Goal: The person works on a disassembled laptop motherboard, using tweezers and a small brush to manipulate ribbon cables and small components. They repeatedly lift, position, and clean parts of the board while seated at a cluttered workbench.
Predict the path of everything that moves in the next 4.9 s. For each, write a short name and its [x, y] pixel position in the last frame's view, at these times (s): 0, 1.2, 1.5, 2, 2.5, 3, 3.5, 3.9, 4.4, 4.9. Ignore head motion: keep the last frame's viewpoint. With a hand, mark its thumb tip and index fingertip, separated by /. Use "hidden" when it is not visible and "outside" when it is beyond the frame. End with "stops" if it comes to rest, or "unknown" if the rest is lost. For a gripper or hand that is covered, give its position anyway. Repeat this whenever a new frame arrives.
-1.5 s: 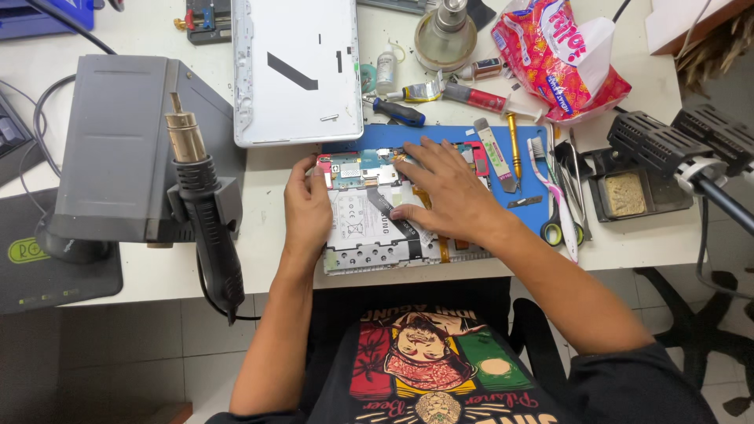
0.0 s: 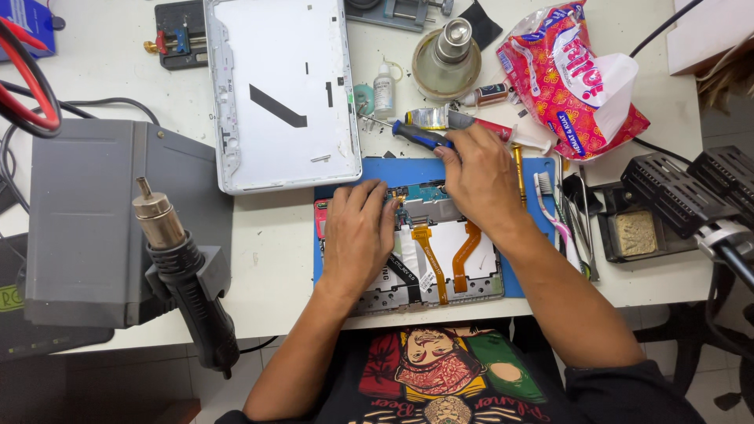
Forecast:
teal metal tweezers: hidden hidden hidden hidden [574, 193] [486, 221] [435, 200] [406, 152] [401, 159] [391, 153]
left hand: [394, 200]/[387, 186] [470, 225]/[470, 205] [477, 227]/[491, 207] [509, 249]/[524, 229] [532, 255]/[542, 236] [476, 213]/[481, 203] [389, 169]/[404, 177] [389, 196]/[398, 186] [386, 202]/[394, 189] [379, 203]/[386, 189]
right hand: [439, 145]/[445, 137] [533, 204]/[529, 193] [570, 224]/[560, 214] [599, 241]/[588, 226] [568, 214]/[566, 198] [492, 222]/[478, 208] [426, 206]/[420, 193] [397, 149]/[399, 141] [391, 155]/[385, 150] [381, 147]/[379, 139]

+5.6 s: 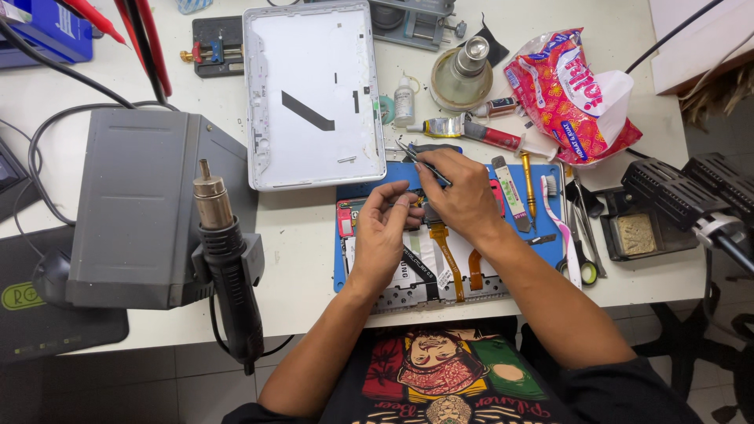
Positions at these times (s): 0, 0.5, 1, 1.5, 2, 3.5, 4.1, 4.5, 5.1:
teal metal tweezers: [426, 166] [443, 179] [429, 182] [555, 231] [542, 226] [528, 230] stops
left hand: [403, 199]/[408, 185] [398, 200]/[400, 185] [385, 209]/[384, 191] [441, 211]/[445, 194] [424, 214]/[423, 195] [386, 230]/[387, 230] [388, 232]/[386, 223] [426, 237]/[424, 226] [427, 237]/[422, 225]
right hand: [421, 164]/[416, 158] [439, 179]/[434, 174] [418, 179]/[415, 169] [545, 222]/[540, 211] [526, 245]/[527, 222] [407, 259]/[411, 213] [437, 241]/[429, 204] [450, 231]/[449, 223] [444, 222]/[443, 223]

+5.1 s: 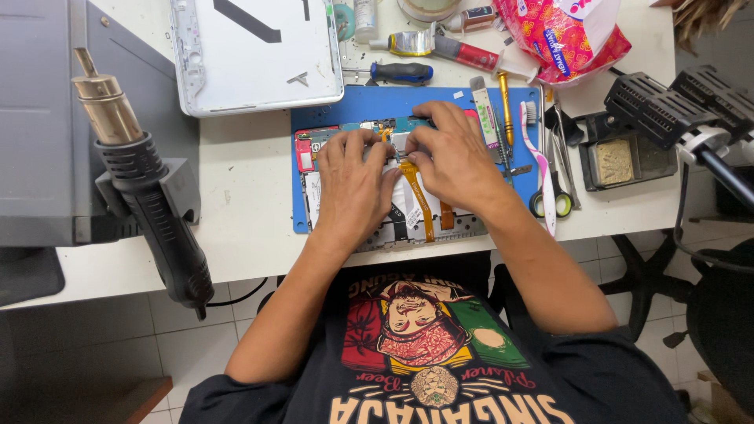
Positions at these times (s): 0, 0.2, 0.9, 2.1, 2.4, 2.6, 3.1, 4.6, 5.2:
left hand: [394, 171]/[389, 157] [394, 171]/[388, 158] [398, 171]/[388, 153] [452, 179]/[435, 132] [453, 177]/[435, 133] [454, 188]/[455, 160] [457, 195]/[461, 171] [453, 196]/[442, 182] [421, 198]/[407, 165]
right hand: [414, 155]/[412, 155] [413, 157]/[411, 157] [473, 151]/[454, 143] [464, 147]/[463, 151] [472, 151]/[465, 155] [476, 146]/[465, 144] [481, 142]/[465, 136] [478, 132]/[466, 127] [443, 158]/[438, 150]

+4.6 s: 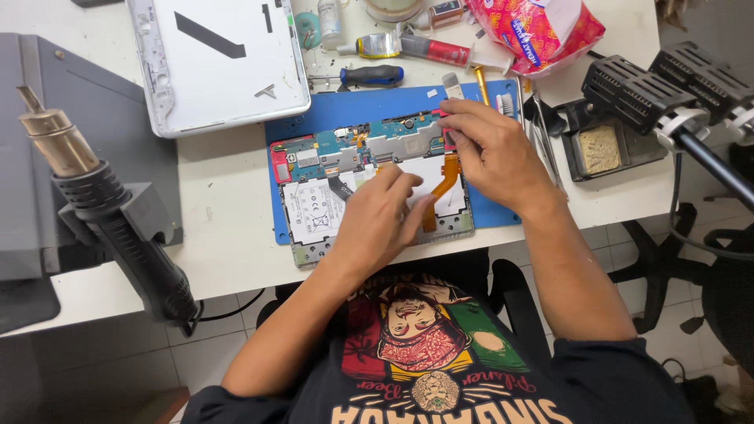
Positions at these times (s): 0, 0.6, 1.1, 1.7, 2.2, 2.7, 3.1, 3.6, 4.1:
left hand: [431, 197]/[419, 183] [400, 201]/[384, 168] [399, 203]/[385, 172] [354, 201]/[339, 172] [352, 199]/[337, 176] [351, 198]/[331, 178] [349, 201]/[336, 185] [366, 207]/[346, 199] [431, 183]/[422, 165]
right hand: [450, 129]/[438, 125] [417, 159]/[413, 151] [414, 163]/[409, 150] [369, 186]/[362, 175] [368, 187]/[363, 173] [369, 188]/[365, 174] [369, 189]/[363, 175] [373, 198]/[366, 188] [478, 121]/[479, 116]

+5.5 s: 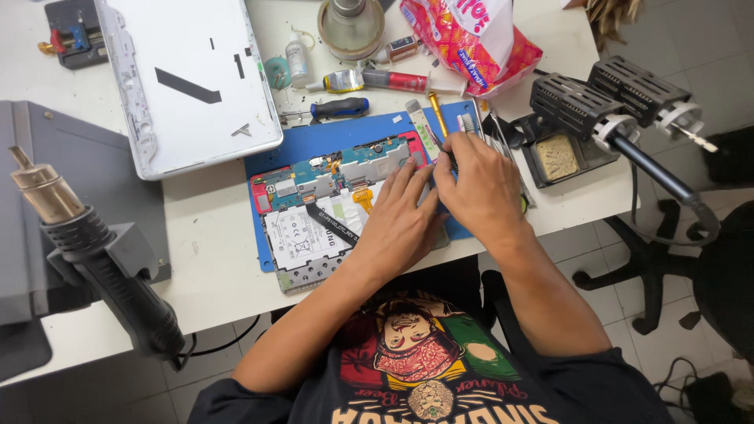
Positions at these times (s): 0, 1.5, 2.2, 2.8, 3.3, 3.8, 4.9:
teal metal tweezers: [451, 159] [360, 180] [358, 181] [355, 175] [387, 163] [387, 166] [362, 192]
left hand: [444, 215]/[440, 187] [370, 225]/[359, 208] [366, 226]/[357, 206] [362, 224]/[353, 205] [340, 195]/[341, 181] [337, 197]/[339, 191] [313, 180]/[316, 176]
right hand: [443, 159]/[448, 150] [363, 186]/[362, 177] [360, 180]/[361, 175] [355, 177]/[356, 171] [375, 162]/[373, 156] [374, 165]/[371, 159] [356, 200]/[346, 183]

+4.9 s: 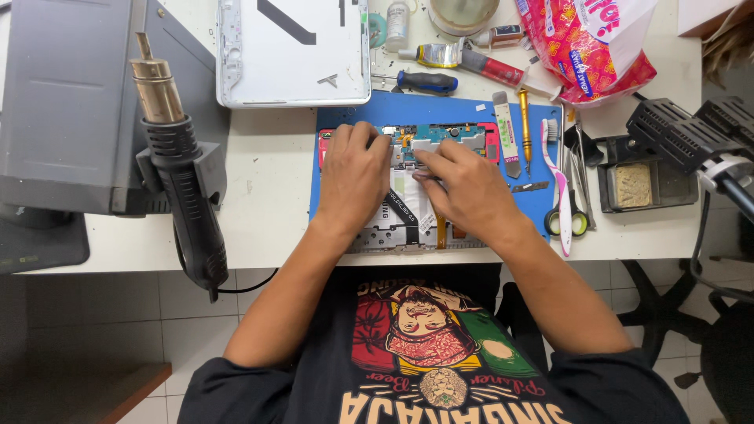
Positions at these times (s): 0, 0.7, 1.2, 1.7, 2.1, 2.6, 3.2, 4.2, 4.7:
teal metal tweezers: [429, 172] [435, 167] [437, 167] [429, 168] [409, 178] [436, 163] [502, 142] [511, 138] [489, 118]
left hand: [384, 148]/[386, 144] [387, 139]/[387, 144] [383, 146]/[384, 142] [399, 188]/[395, 169] [386, 190]/[381, 170] [389, 183]/[383, 166] [427, 184]/[422, 165] [427, 178]/[421, 165] [426, 176]/[420, 166]
right hand: [422, 178]/[416, 159] [428, 168]/[423, 150] [428, 167]/[425, 149] [418, 168]/[412, 147] [407, 173]/[392, 161] [423, 162]/[415, 132] [491, 141]/[499, 124] [505, 138]/[505, 127] [480, 121]/[474, 119]

